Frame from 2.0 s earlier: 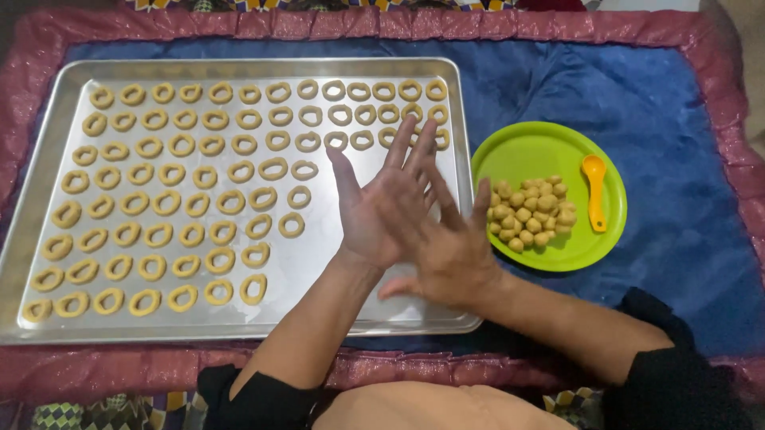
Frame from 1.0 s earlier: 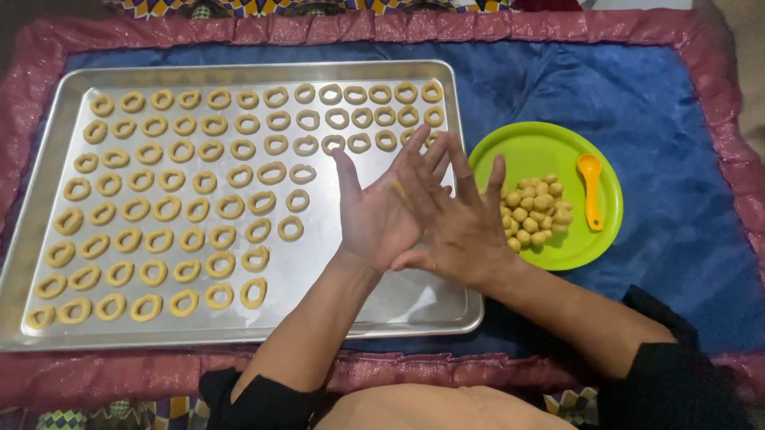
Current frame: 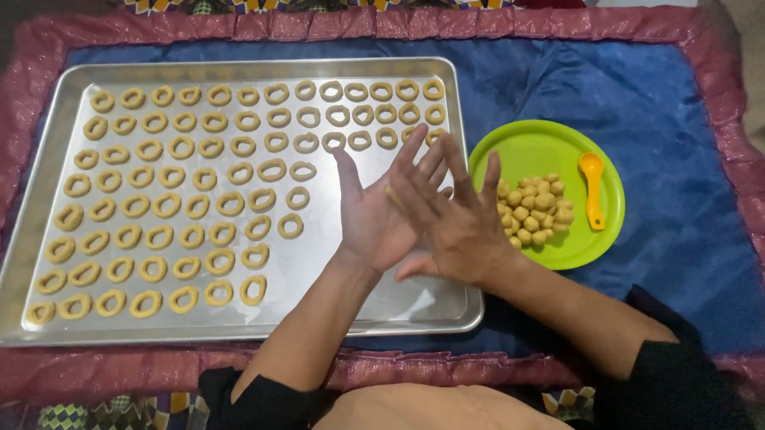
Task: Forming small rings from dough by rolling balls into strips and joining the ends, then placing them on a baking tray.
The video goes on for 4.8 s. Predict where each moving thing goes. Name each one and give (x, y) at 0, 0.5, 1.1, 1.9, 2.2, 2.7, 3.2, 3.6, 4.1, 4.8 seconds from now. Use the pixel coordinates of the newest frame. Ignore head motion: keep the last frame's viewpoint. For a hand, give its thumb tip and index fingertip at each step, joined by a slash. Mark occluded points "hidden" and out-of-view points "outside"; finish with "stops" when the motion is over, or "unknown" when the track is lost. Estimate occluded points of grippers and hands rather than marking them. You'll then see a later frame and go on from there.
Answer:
yellow dough piece: (392, 196) (399, 196) hidden hidden hidden hidden hidden (399, 197) (409, 206) (425, 219)
left hand: (334, 150)/(426, 127) (337, 147)/(437, 130) (334, 151)/(424, 126) (334, 151)/(425, 130) (332, 152)/(423, 129) (334, 149)/(434, 130) (334, 152)/(429, 133) (335, 147)/(437, 128) (337, 152)/(437, 131) (378, 156)/(462, 159)
right hand: (388, 274)/(391, 178) (382, 259)/(397, 164) (377, 296)/(375, 205) (384, 304)/(370, 215) (383, 293)/(372, 201) (391, 278)/(384, 182) (385, 296)/(373, 204) (391, 269)/(396, 165) (385, 280)/(381, 185) (412, 208)/(411, 193)

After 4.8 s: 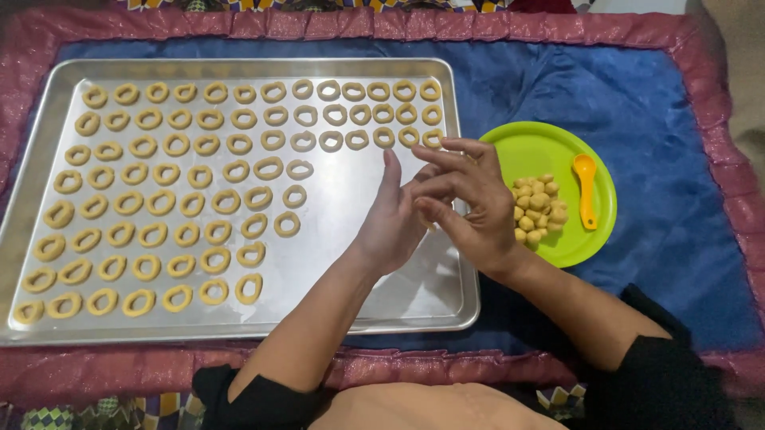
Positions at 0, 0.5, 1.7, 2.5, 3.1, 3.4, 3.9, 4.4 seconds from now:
yellow dough piece: (426, 217) (430, 166) (438, 182) (304, 250) (299, 255) (294, 252) (282, 256) (282, 256)
left hand: (378, 155)/(460, 160) (427, 161)/(436, 169) (427, 180)/(426, 169) (295, 249)/(294, 233) (290, 263)/(292, 249) (289, 265)/(291, 242) (404, 198)/(400, 169) (405, 143)/(445, 123)
right hand: (411, 207)/(410, 192) (412, 207)/(417, 174) (438, 173)/(439, 161) (309, 239)/(314, 230) (301, 237)/(306, 234) (314, 233)/(313, 230) (498, 195)/(496, 194) (423, 221)/(425, 208)

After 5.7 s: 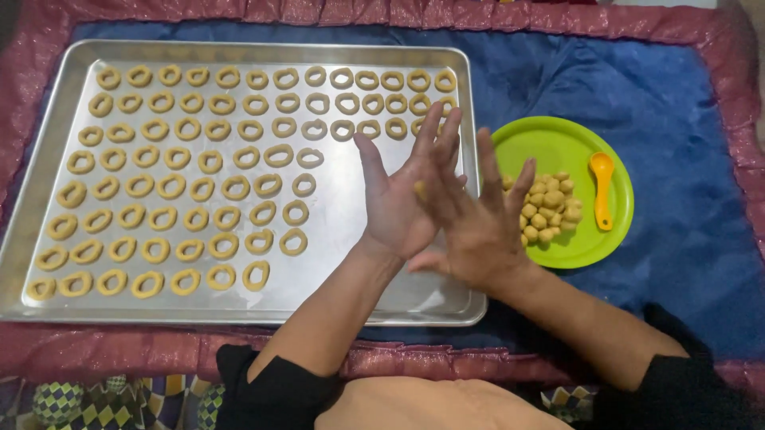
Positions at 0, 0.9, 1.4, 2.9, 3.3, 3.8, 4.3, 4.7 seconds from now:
left hand: (353, 141)/(444, 107) (353, 135)/(445, 106) (352, 137)/(445, 109) (357, 136)/(454, 109) (356, 134)/(456, 110) (364, 133)/(458, 115) stops
right hand: (399, 264)/(417, 170) (400, 256)/(413, 162) (399, 284)/(396, 187) (409, 292)/(397, 192) (396, 282)/(395, 190) (406, 267)/(414, 171) (399, 286)/(389, 197) (403, 306)/(387, 209)

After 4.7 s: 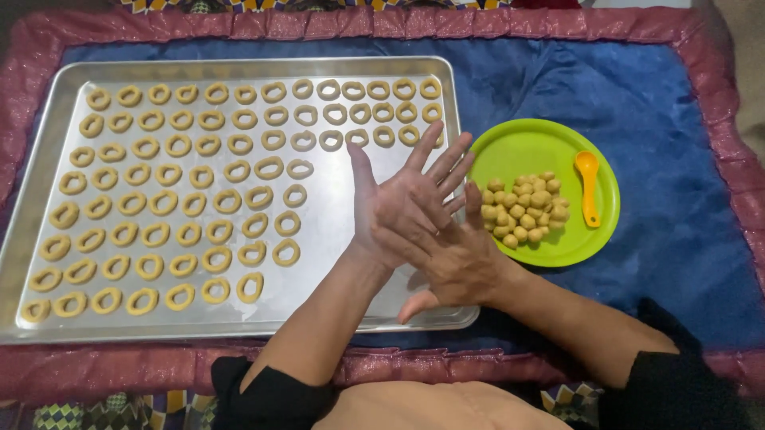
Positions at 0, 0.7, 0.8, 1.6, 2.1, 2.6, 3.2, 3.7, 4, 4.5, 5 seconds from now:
yellow dough piece: hidden hidden hidden hidden hidden hidden (422, 195) (447, 177) (424, 167) (448, 171) (449, 179)
left hand: (348, 146)/(440, 122) (350, 142)/(440, 120) (349, 142)/(441, 121) (346, 144)/(436, 123) (346, 145)/(441, 124) (342, 143)/(440, 122) (370, 145)/(463, 137) (446, 165)/(453, 161) (408, 143)/(412, 135) (431, 161)/(427, 152) (446, 169)/(447, 160)
right hand: (393, 312)/(372, 217) (389, 321)/(374, 219) (394, 275)/(398, 172) (381, 300)/(374, 202) (391, 304)/(379, 203) (391, 287)/(384, 189) (411, 216)/(414, 180) (468, 167)/(459, 138) (438, 190)/(444, 168) (470, 155)/(462, 142) (444, 170)/(450, 154)

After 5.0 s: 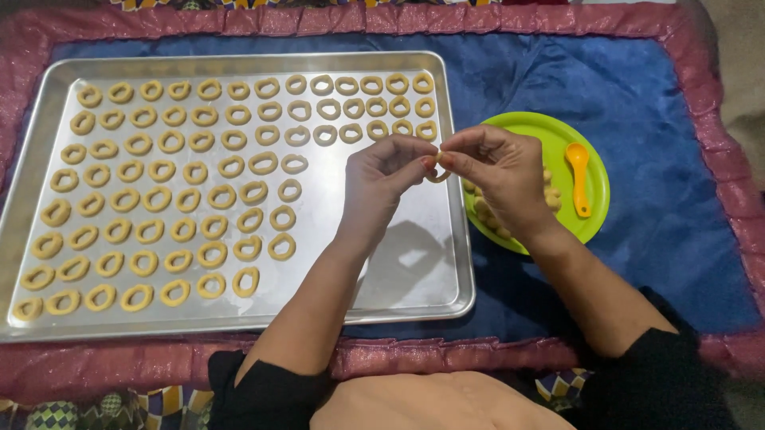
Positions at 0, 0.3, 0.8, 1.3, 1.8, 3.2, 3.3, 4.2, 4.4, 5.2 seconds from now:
yellow dough piece: (439, 167) (377, 188) (283, 267) (281, 269) hidden (274, 280) stops
left hand: (438, 160)/(438, 151) (378, 192)/(373, 172) (275, 270)/(271, 254) (275, 269)/(268, 254) (350, 219)/(341, 203) (335, 146)/(381, 83) (384, 169)/(345, 136) (343, 143)/(402, 90) (338, 135)/(414, 93) (319, 135)/(403, 101)
right hand: (436, 161)/(442, 145) (381, 180)/(384, 169) (285, 258)/(292, 251) (285, 253)/(285, 249) (439, 183)/(432, 178) (388, 249)/(391, 152) (389, 262)/(388, 165) (381, 268)/(397, 155) (388, 242)/(405, 137) (376, 258)/(379, 159)

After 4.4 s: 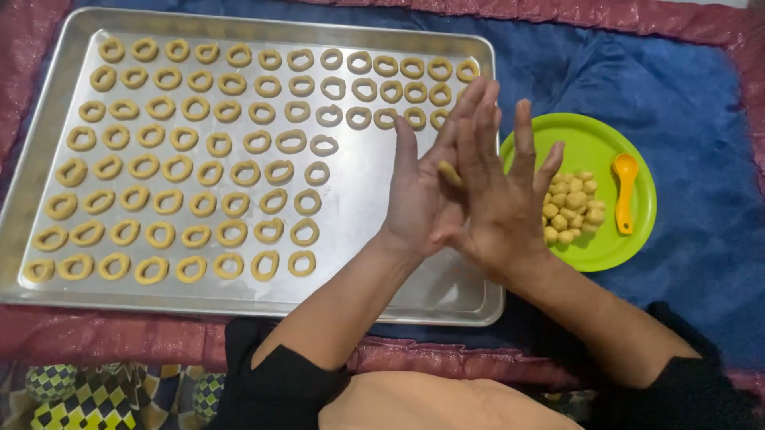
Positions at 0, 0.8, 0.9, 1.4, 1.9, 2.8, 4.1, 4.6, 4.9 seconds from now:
yellow dough piece: (449, 173) (432, 167) (435, 169) (446, 179) (414, 185) (423, 170) (457, 186) stops
left hand: (392, 118)/(477, 81) (369, 116)/(459, 88) (368, 123)/(457, 88) (365, 111)/(480, 89) (364, 118)/(468, 90) (373, 110)/(477, 93) (382, 110)/(502, 101) (377, 114)/(478, 96) (380, 115)/(477, 99)
right hand: (432, 237)/(461, 127) (415, 253)/(428, 148) (409, 286)/(412, 182) (454, 228)/(464, 115) (414, 292)/(407, 187) (420, 264)/(423, 156) (479, 232)/(480, 109) (400, 295)/(398, 193) (400, 285)/(404, 182)

